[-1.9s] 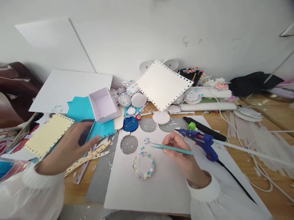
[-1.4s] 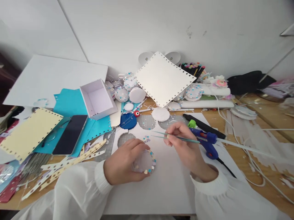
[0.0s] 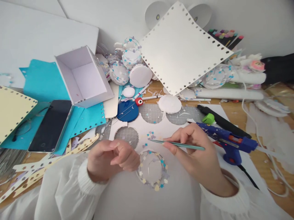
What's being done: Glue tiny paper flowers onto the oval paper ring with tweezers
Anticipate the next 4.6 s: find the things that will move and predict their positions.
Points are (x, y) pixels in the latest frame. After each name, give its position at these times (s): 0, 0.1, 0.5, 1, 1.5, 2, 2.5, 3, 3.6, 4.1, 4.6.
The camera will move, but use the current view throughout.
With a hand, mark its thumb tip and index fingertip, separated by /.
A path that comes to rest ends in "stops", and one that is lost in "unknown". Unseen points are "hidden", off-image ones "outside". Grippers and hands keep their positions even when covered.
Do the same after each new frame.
teal tweezers: (178, 145) (178, 145) (171, 147) (177, 145) (174, 147) (175, 145) (179, 141) (181, 143) (188, 160) (187, 162) (186, 167)
tiny pale yellow paper flower: hidden hidden hidden hidden hidden hidden hidden (159, 139) (148, 150) (146, 154) (147, 158)
left hand: (120, 143)/(113, 163) (122, 147)/(113, 166) (118, 134)/(107, 153) (119, 135)/(107, 153) (119, 135)/(107, 153) (120, 135)/(107, 153) (120, 136)/(107, 154) (120, 137)/(107, 154) (145, 152)/(147, 151) (148, 156)/(146, 157) (149, 161)/(145, 162)
right hand: (166, 143)/(183, 145) (166, 142)/(182, 145) (161, 145)/(175, 149) (167, 142)/(184, 148) (164, 145)/(181, 149) (165, 143)/(180, 147) (168, 138)/(184, 144) (169, 140)/(188, 146) (176, 155)/(202, 164) (175, 158)/(199, 169) (172, 162)/(195, 171)

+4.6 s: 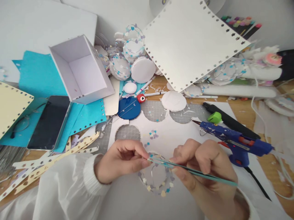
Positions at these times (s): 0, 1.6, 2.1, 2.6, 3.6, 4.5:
teal tweezers: (193, 172) (157, 174) (144, 193) (126, 189) (128, 194) (130, 193)
blue hot glue gun: (237, 139) (237, 139) (237, 139) (237, 139) (200, 149) (196, 152)
tiny pale yellow paper flower: (150, 159) (145, 156) (133, 144) (135, 146) (140, 155) (141, 159)
left hand: (152, 163)/(148, 164) (152, 176)/(154, 185) (142, 160)/(139, 170) (138, 160)/(126, 168) (142, 173)/(121, 174) (144, 175)/(120, 174)
right hand: (177, 165)/(203, 177) (163, 183)/(155, 198) unknown

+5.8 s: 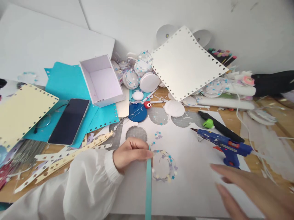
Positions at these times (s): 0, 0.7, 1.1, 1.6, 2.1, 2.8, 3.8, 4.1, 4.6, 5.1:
teal tweezers: (149, 183) (217, 157) (190, 143) (184, 145) (182, 145) (183, 144) (188, 152) (195, 147) (206, 147) (190, 146)
flower-decorated oval paper ring: (163, 166) (163, 166) (162, 163) (162, 165) (161, 165) (161, 164) (161, 163) (162, 164) (163, 164) (153, 172)
tiny pale yellow paper flower: hidden (170, 134) (167, 157) (162, 157) (162, 156) (163, 157) (160, 157) (160, 158) (160, 158) hidden
left hand: (154, 154)/(139, 162) (153, 148)/(152, 153) (164, 190)/(171, 147) (164, 184)/(171, 149) (163, 184)/(167, 143) (163, 184)/(168, 144) (165, 184)/(167, 144) (165, 186)/(166, 143) (164, 191)/(166, 143) (158, 165)/(167, 152)
right hand: (214, 192)/(203, 175) (195, 145)/(190, 149) (184, 143)/(185, 144) (179, 147)/(179, 148) (178, 147)/(178, 148) (178, 146)/(179, 146) (180, 154)/(178, 152) (185, 149)/(185, 146) (191, 148)/(194, 145) (185, 149)/(187, 145)

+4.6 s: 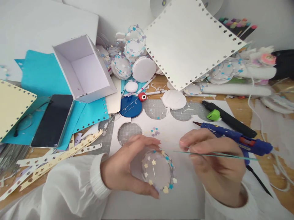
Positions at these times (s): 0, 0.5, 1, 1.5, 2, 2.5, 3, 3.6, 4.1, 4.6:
teal tweezers: (214, 155) (192, 152) (185, 158) (182, 159) (189, 156) (202, 139) (196, 142) (185, 145) (178, 153) (172, 161)
flower-decorated oval paper ring: (158, 170) (142, 187) (141, 189) (144, 191) (148, 183) (156, 166) (141, 173) stops
tiny pale yellow paper flower: (154, 163) hidden hidden hidden hidden (152, 160) (140, 165) stops
left hand: (158, 202)/(161, 144) (146, 181)/(162, 156) (147, 185)/(161, 161) (146, 195)/(159, 163) (148, 209)/(161, 157) (158, 190)/(168, 154) (156, 191)/(164, 144) (144, 156)/(155, 146) (144, 158)/(143, 154) (137, 174)/(133, 165)
right hand: (192, 154)/(196, 152) (184, 155)/(187, 152) (176, 162)/(179, 159) (172, 165)/(175, 161) (182, 161)/(183, 157) (201, 143)/(211, 141) (192, 141)/(199, 142) (181, 146)/(184, 149) (178, 155)/(174, 163) (175, 164)/(171, 173)

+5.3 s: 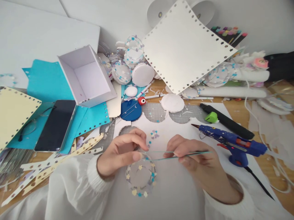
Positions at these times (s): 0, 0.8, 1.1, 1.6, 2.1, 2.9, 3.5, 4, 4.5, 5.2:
teal tweezers: (177, 155) (175, 160) (177, 162) (184, 153) (197, 157) (183, 154) (202, 141) (199, 153) (183, 173) (201, 144)
flower-decorated oval paper ring: (141, 175) (141, 175) (141, 175) (141, 175) (141, 175) (149, 156) (150, 157) (149, 163) (150, 169) (154, 173)
tiny pale yellow paper flower: (140, 167) (140, 167) (140, 167) (140, 167) (140, 167) (149, 149) (150, 149) (150, 154) (150, 161) (156, 165)
left hand: (141, 156)/(146, 154) (143, 149)/(143, 148) (144, 152)/(143, 149) (146, 155)/(143, 154) (143, 154)/(143, 153) (136, 145)/(141, 136) (135, 140)/(136, 132) (156, 187)/(159, 150) (157, 193)/(164, 157) (154, 203)/(165, 154)
right hand: (181, 159)/(176, 157) (175, 164)/(163, 165) (176, 168)/(166, 166) (191, 150)/(187, 148) (190, 135)/(193, 158) (163, 152)/(168, 158) (214, 124)/(189, 140) (184, 148)/(187, 151) (168, 172)/(170, 169) (190, 140)/(190, 140)

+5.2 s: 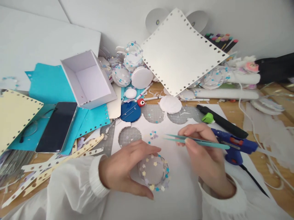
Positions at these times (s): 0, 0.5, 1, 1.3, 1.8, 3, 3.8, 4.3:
teal tweezers: (197, 142) (176, 142) (176, 143) (175, 144) (174, 142) (180, 144) (181, 144) (186, 150)
tiny pale lilac paper flower: hidden hidden hidden hidden hidden (157, 136) (150, 139) (147, 143)
left hand: (154, 200)/(163, 152) (138, 146)/(142, 150) (130, 133)/(123, 150) (131, 136)/(121, 154) (136, 138)/(120, 154) (135, 137)/(124, 154) (145, 144)/(148, 140) (145, 144)/(145, 144)
right hand: (186, 138)/(187, 138) (169, 143)/(172, 143) (169, 143)/(170, 148) (169, 144)/(169, 148) (168, 142)/(170, 146) (171, 144)/(176, 148) (176, 145)/(182, 147) (171, 152)/(178, 154)

